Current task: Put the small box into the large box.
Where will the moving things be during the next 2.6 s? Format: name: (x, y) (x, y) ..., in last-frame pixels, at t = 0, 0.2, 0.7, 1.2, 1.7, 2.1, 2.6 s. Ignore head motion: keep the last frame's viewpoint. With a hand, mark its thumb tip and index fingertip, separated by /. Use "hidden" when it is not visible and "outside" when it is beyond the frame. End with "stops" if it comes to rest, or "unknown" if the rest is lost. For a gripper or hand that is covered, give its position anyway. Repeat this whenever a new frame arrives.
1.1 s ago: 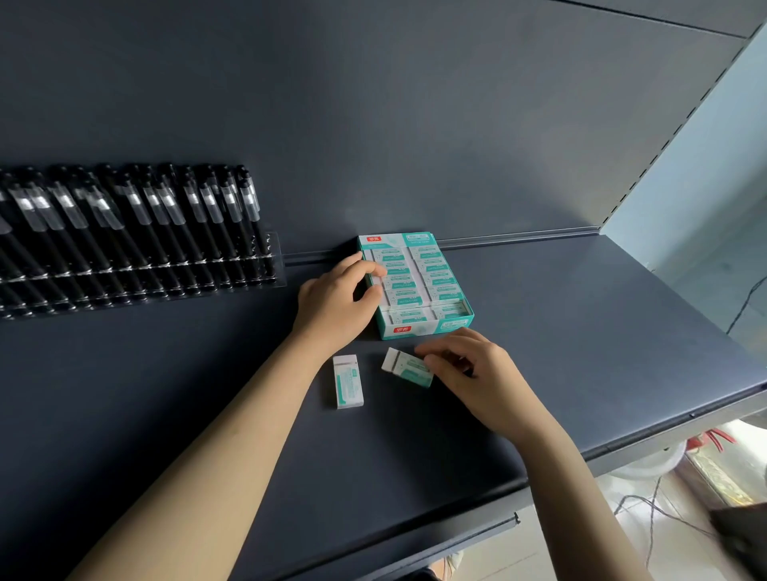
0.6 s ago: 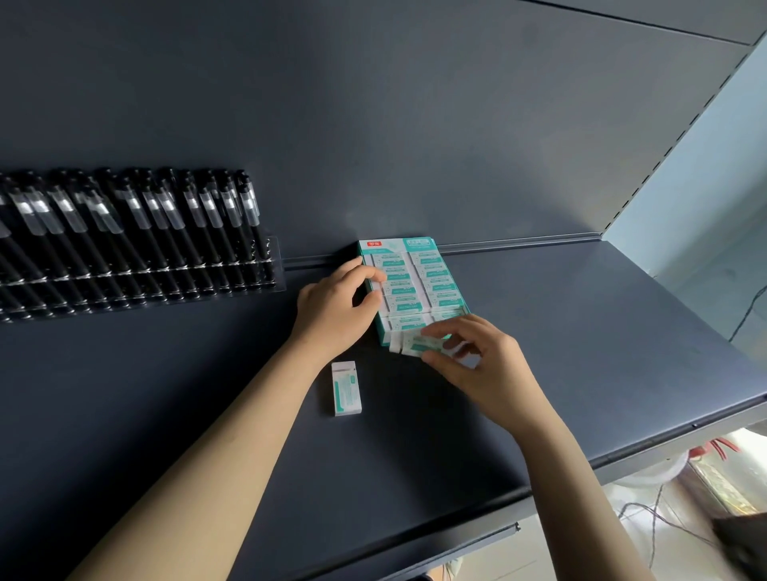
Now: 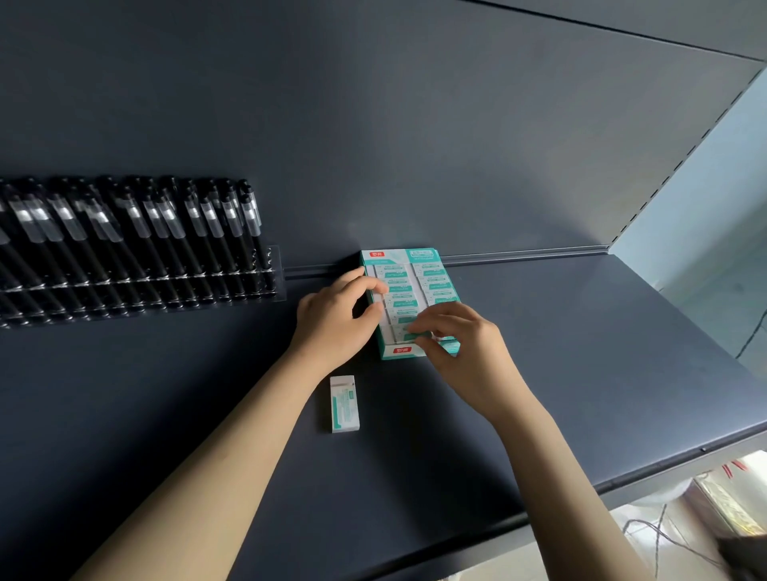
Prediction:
small white and teal eraser box: (344, 404) (344, 404) (344, 404) (356, 398) (441, 356) (461, 325) (456, 330)
left hand: (376, 300)/(385, 293) (375, 299)/(384, 291) (376, 298)/(387, 289) (378, 296)/(386, 288) (380, 297)/(387, 290) (401, 320)/(387, 290) (402, 323)/(386, 292)
right hand: (419, 338)/(409, 328) (423, 338)/(408, 330) (378, 367)/(369, 349) (355, 413)/(346, 384) (460, 334)/(448, 331) (474, 308)/(471, 313) (461, 333)/(457, 324)

